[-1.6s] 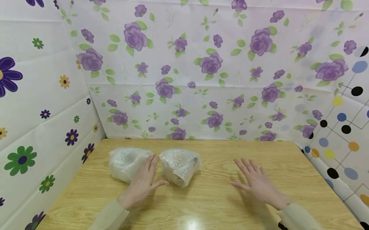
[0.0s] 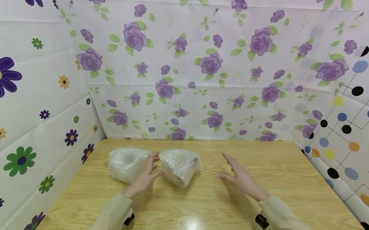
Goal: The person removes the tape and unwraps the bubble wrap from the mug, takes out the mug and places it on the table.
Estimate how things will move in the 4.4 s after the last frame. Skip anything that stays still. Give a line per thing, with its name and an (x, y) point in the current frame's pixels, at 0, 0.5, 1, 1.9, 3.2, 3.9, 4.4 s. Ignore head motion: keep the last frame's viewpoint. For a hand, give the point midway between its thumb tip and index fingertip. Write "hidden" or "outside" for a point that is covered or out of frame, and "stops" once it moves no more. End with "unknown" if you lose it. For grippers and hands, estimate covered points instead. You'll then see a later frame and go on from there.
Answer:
bubble-wrapped mug: (180, 167) (180, 167) (180, 167) (180, 166) (180, 166) (184, 167) (188, 168)
left hand: (160, 159) (162, 159) (164, 159) (165, 159) (166, 158) (171, 158) (175, 158)
right hand: (217, 162) (211, 158) (204, 156) (195, 156) (192, 156) (195, 158) (200, 159)

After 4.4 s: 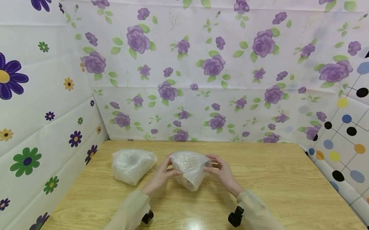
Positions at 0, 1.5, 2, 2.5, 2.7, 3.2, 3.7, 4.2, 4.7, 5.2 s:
bubble-wrapped mug: (190, 169) (207, 169) (209, 170) stops
left hand: (177, 159) (192, 159) (195, 159) stops
right hand: (202, 161) (219, 161) (222, 162) (223, 163) (224, 163) (223, 163) (224, 163) (225, 161) (223, 157) (217, 157)

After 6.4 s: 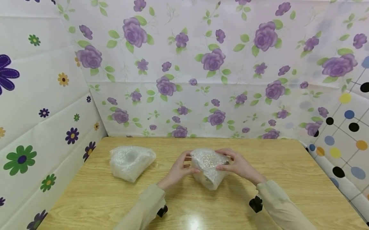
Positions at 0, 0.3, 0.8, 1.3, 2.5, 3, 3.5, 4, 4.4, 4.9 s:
left hand: (194, 159) (188, 160) (191, 166) (193, 168) (196, 169) (196, 171) stops

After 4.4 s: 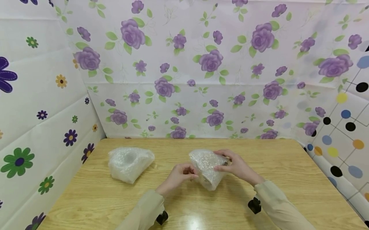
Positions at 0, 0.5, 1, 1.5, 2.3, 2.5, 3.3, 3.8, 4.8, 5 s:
left hand: (195, 174) (193, 174) (192, 168) (191, 165) (185, 160) (185, 160) (188, 158) (191, 158) (195, 160) (195, 160)

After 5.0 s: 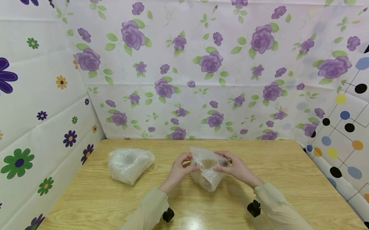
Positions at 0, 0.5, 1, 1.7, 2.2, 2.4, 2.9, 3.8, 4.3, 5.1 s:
right hand: (212, 158) (212, 158) (212, 158) (212, 158) (212, 158) (212, 157) (219, 154) (223, 150) (224, 149) (228, 150)

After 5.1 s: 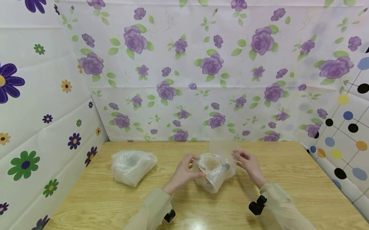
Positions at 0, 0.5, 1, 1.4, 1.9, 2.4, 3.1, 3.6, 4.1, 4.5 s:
right hand: (230, 152) (233, 153) (235, 156) (238, 155) (237, 156) (237, 157) (235, 154) (229, 155) (225, 157) (221, 160)

